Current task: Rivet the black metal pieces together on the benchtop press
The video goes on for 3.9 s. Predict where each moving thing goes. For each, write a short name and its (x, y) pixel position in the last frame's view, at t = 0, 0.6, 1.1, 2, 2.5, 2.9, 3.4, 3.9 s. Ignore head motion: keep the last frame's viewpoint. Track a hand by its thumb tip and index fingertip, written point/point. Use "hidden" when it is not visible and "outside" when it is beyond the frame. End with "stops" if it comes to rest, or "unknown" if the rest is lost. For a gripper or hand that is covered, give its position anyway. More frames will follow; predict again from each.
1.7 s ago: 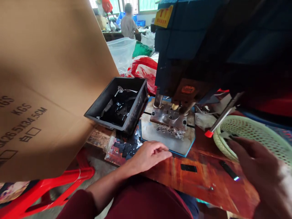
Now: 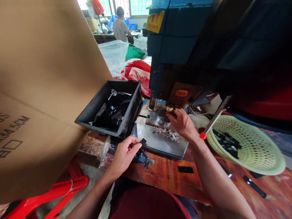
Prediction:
flat black metal plate: (142, 143) (152, 139) (157, 138) (165, 143) (167, 136) (166, 115) stops
left hand: (140, 143)/(140, 144) (151, 138)/(149, 137) (159, 139)/(153, 132) (160, 141)/(157, 140) (164, 133)/(161, 131) (162, 113)/(163, 113) stops
right hand: (168, 114)/(168, 117) (168, 135)/(167, 136) (162, 142)/(161, 147) (178, 138)/(173, 142) (172, 138)/(168, 132) (169, 117)/(169, 113) (170, 117)/(168, 115) (171, 118)/(167, 117)

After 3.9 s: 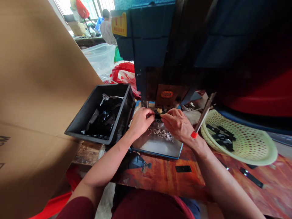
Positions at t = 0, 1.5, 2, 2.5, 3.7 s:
flat black metal plate: (158, 116) (158, 115) (158, 115) (159, 123) (156, 123)
left hand: (153, 116)/(155, 116) (153, 116)/(156, 114) (153, 115)/(155, 113) (156, 123)/(155, 123) (154, 118)/(153, 121)

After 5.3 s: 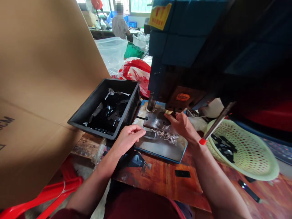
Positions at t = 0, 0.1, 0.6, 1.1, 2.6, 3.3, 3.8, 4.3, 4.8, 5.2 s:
flat black metal plate: (150, 134) (151, 134) (151, 135) (152, 135) (164, 122) (164, 117) (164, 117) (164, 117) (164, 117) (166, 118)
left hand: (147, 131)/(145, 135) (147, 131)/(145, 135) (147, 132)/(146, 135) (148, 132)/(146, 136) (161, 120)/(161, 119) (160, 116)/(161, 113) (160, 115)/(161, 113) (160, 115)/(161, 113) stops

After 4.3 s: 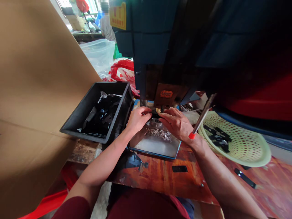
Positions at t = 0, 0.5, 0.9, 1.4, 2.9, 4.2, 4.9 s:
small silver metal clip: hidden hidden hidden hidden hidden (135, 135) (141, 131)
left hand: (151, 114)/(153, 112) (151, 114)/(153, 113) (150, 114)/(153, 114) (153, 118)/(153, 119) (131, 133)/(133, 131) (132, 125)/(133, 121) (141, 126)/(139, 122)
right hand: (160, 119)/(156, 115) (159, 121)/(157, 114) (162, 120)/(159, 112) (159, 122)/(158, 115) (158, 156)/(155, 149) (158, 116)/(156, 118) (159, 120)/(156, 118)

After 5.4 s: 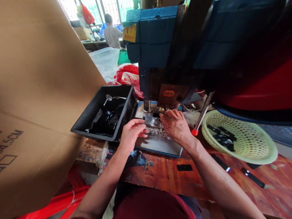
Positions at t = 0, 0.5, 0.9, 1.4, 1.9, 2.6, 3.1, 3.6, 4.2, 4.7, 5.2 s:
flat black metal plate: (158, 115) (158, 115) (160, 115) (160, 115) (161, 115) (162, 116) (160, 116) (160, 116) (191, 125) hidden hidden
flat black metal plate: hidden hidden hidden hidden hidden hidden hidden hidden (128, 157) (130, 148) (141, 142)
small silver metal clip: (148, 130) (148, 129) (154, 128) (159, 121) (157, 116) (160, 116) hidden hidden hidden hidden hidden
left hand: (147, 124)/(144, 122) (148, 124)/(145, 122) (154, 125)/(151, 124) (157, 124)/(159, 120) (156, 116)/(158, 114) (156, 117)/(160, 115) (151, 115)/(154, 112) (138, 140)/(141, 141) (129, 158)/(128, 157) (130, 150)/(130, 145) (142, 142)/(140, 135)
right hand: (162, 118)/(160, 118) (162, 119)/(161, 119) (158, 127)/(158, 131) (163, 121)/(163, 125) (168, 128)/(167, 130) (170, 132)/(168, 133) unknown

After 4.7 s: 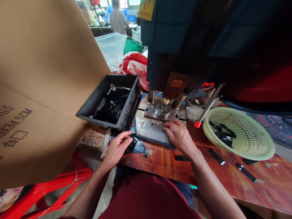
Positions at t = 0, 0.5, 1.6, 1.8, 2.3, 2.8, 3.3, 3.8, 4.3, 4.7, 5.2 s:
flat black metal plate: (132, 136) (144, 131) (144, 128) (146, 129) (148, 127) (158, 127) (159, 124) (164, 106) stops
left hand: (132, 138)/(133, 133) (145, 130)/(143, 124) (146, 124)/(145, 120) (148, 125)/(147, 121) (148, 123)/(148, 118) (155, 121)/(154, 125) (155, 122)/(155, 123) (160, 104)/(162, 103) (158, 105)/(161, 105) (158, 105)/(161, 105) (146, 131)/(144, 124)
right hand: (165, 127)/(164, 127) (161, 125)/(162, 126) (169, 104)/(169, 107) (166, 106)/(166, 108) (168, 113)/(166, 113) (163, 126)/(165, 132) (164, 128)/(162, 122) (168, 108)/(166, 105) (167, 108)/(165, 107) (169, 110)/(165, 107) (185, 132)/(181, 128)

